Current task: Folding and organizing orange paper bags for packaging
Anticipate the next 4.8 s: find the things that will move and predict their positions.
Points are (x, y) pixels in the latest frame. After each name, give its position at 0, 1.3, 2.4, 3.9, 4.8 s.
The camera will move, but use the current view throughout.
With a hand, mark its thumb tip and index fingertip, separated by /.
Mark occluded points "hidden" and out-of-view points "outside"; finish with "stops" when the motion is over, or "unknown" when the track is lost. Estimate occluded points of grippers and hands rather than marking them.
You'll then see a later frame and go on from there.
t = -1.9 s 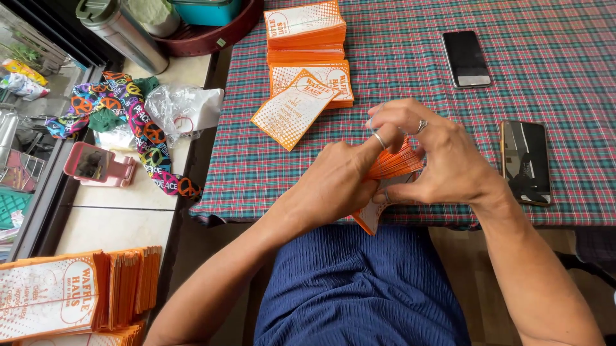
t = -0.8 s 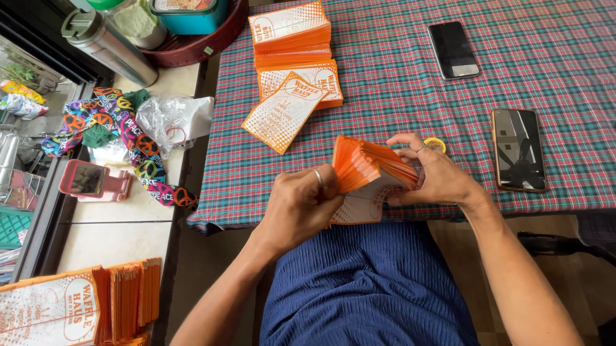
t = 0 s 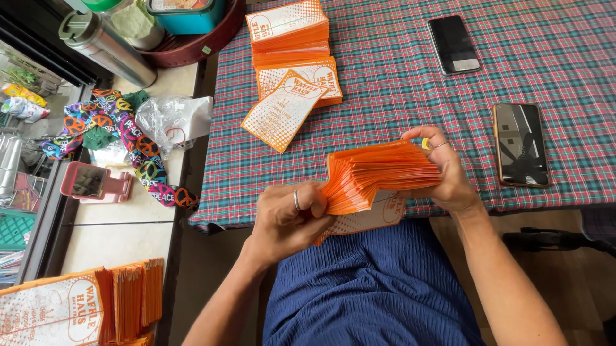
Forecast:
banded bundle of orange paper bags: (375, 183) (366, 177) (433, 45) (407, 53) (407, 53)
orange and white paper bag: (282, 111) (282, 111) (282, 111) (358, 168) (351, 175)
left hand: (336, 208)/(319, 219) (317, 177)/(304, 164) (285, 158)/(271, 151) (325, 172)/(330, 173) (334, 203)/(332, 196)
right hand: (399, 196)/(408, 139) (404, 169)/(422, 143) (459, 61)/(489, 48) (401, 170)/(406, 150) (368, 176)/(366, 150)

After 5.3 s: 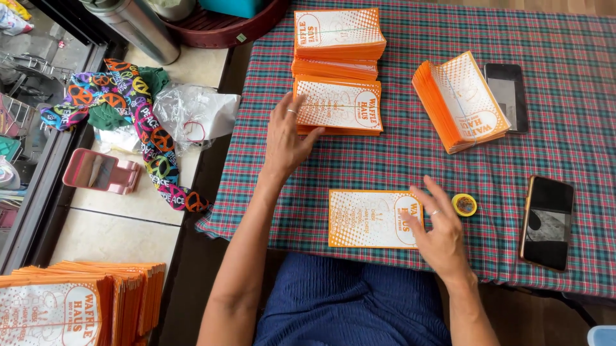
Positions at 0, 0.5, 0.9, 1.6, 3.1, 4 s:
stack of orange paper bags: (338, 106) (337, 106) (364, 112) (357, 148) (356, 148) (350, 155)
yellow rubber band: hidden (344, 106) (355, 111) hidden (493, 205) (493, 205)
left hand: (322, 128)/(303, 95) (324, 122)/(303, 120) (357, 132)/(346, 109) (325, 161)/(307, 143) (327, 154)/(305, 146) (327, 176)/(328, 162)
right hand: (403, 213)/(410, 189) (358, 110)/(360, 105) (357, 118)/(360, 102) (495, 158)/(500, 152) (389, 171)/(401, 158) (412, 191)/(413, 186)

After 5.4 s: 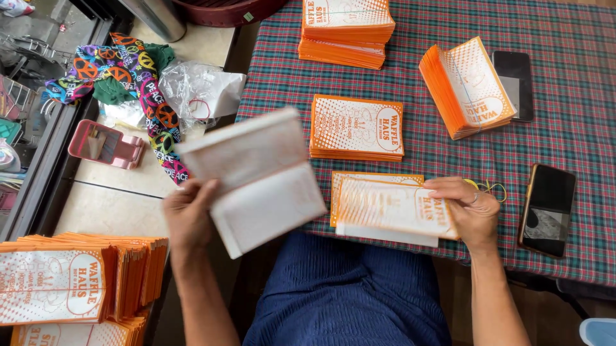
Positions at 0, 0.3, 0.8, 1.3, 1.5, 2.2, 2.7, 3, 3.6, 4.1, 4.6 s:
orange and white paper bag: (255, 181) (255, 182) (323, 205) (259, 184) (360, 177) (390, 216) (390, 216) (390, 216) (390, 216) hidden hidden
orange and white paper bag: hidden hidden hidden hidden hidden (383, 132) (380, 193) (384, 197) (258, 187) (375, 212) (282, 192)
left hand: (213, 182)/(211, 185) (216, 186)/(212, 188) (330, 192)/(328, 193) (208, 182)/(203, 178) (307, 178)/(304, 170) (301, 157)/(303, 138) (331, 192)/(341, 180) (333, 177)/(335, 176) (213, 182)/(214, 182) (320, 187)/(320, 185) (238, 179)/(239, 180)
right hand: (435, 195)/(432, 198) (434, 190)/(413, 197) (423, 197)/(432, 181) (428, 197)/(411, 206) (425, 166)/(417, 159) (435, 135)/(428, 134) (435, 176)/(442, 168) (426, 179)/(436, 167) (430, 201)/(424, 202) (412, 193)/(422, 182) (435, 202)/(436, 197)

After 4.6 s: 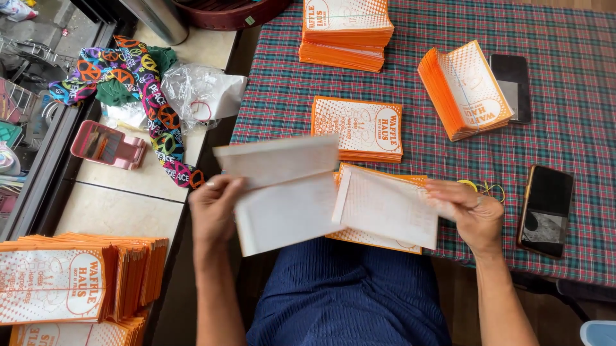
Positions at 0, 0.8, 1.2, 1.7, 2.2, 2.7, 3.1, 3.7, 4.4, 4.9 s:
orange and white paper bag: (281, 190) (373, 207) (388, 216) (388, 216) hidden hidden hidden hidden hidden hidden
orange and white paper bag: hidden hidden hidden hidden hidden hidden hidden (379, 213) (417, 206) hidden
orange and white paper bag: hidden hidden (361, 157) (373, 207) (382, 207) (294, 195) (299, 210) (322, 212) (351, 194) (377, 194)
left hand: (238, 181)/(238, 181) (326, 198)/(345, 205) (305, 156)/(303, 137) (326, 202)/(342, 192) (330, 184)/(334, 182) (253, 182)/(255, 182) (246, 187)/(248, 192) (320, 192)/(323, 190) (287, 178)/(286, 173) (323, 192)/(348, 199)
right hand: (433, 202)/(433, 197) (390, 160)/(387, 148) (417, 151)/(414, 145) (426, 193)/(433, 181) (424, 188)/(431, 178) (440, 191)/(437, 186) (428, 196)/(416, 188) (426, 198)/(430, 189) (428, 175)/(419, 176) (396, 156)/(392, 151)

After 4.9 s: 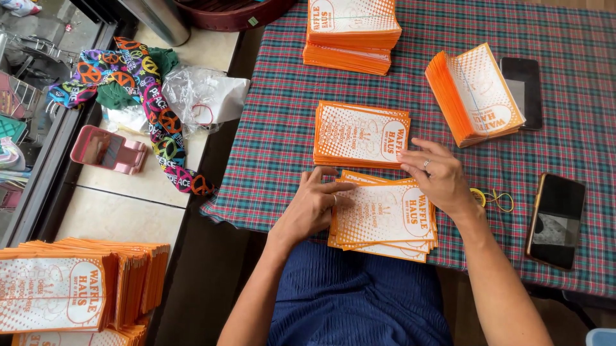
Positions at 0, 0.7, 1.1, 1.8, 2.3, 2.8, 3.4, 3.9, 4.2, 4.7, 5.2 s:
orange and white paper bag: (383, 213) (418, 256) (418, 256) hidden hidden hidden hidden hidden hidden hidden hidden
orange and white paper bag: hidden (384, 190) (387, 215) (393, 225) (272, 203) (323, 224) (259, 183) (386, 228) (384, 229) (384, 229) hidden
orange and white paper bag: hidden hidden hidden hidden hidden hidden hidden hidden hidden (370, 180) (388, 225)
left hand: (326, 201)/(352, 209) (327, 185)/(332, 160) (348, 227)/(353, 210) (336, 207)/(341, 207) (220, 198)/(224, 198) (329, 205)/(333, 201) (210, 191)/(210, 196) (338, 203)/(356, 211) (321, 193)/(348, 199) (309, 176)/(312, 150) (339, 201)/(341, 200)
right hand: (402, 164)/(398, 159) (445, 187)/(449, 179) (456, 206)/(460, 198) (439, 213)/(454, 191) (436, 217)/(418, 224) (436, 214)/(443, 205) (438, 215)/(423, 222) (400, 171)/(400, 154) (408, 162)/(402, 159) (439, 177)/(441, 173) (435, 220)/(444, 194)

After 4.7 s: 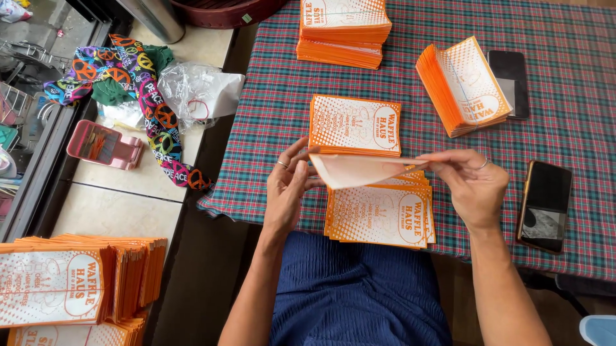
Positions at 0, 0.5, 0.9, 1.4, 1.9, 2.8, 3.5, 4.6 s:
orange and white paper bag: hidden hidden hidden (387, 208) (417, 218) hidden hidden hidden
orange and white paper bag: (364, 168) (382, 211) (380, 209) (287, 203) (348, 213) (266, 185) (374, 214) hidden
left hand: (304, 163)/(306, 139) (334, 189)/(336, 188) (329, 190)/(333, 188) (244, 186)/(246, 185) (296, 193)/(296, 195) (218, 183)/(219, 184) (320, 190)/(347, 197) (337, 185)/(341, 182)
right hand: (430, 163)/(432, 158) (428, 206)/(435, 180) (430, 194)/(435, 182) (438, 190)/(434, 184) (426, 200)/(418, 183) (428, 205)/(412, 212) (393, 157)/(387, 150) (428, 191)/(440, 179)

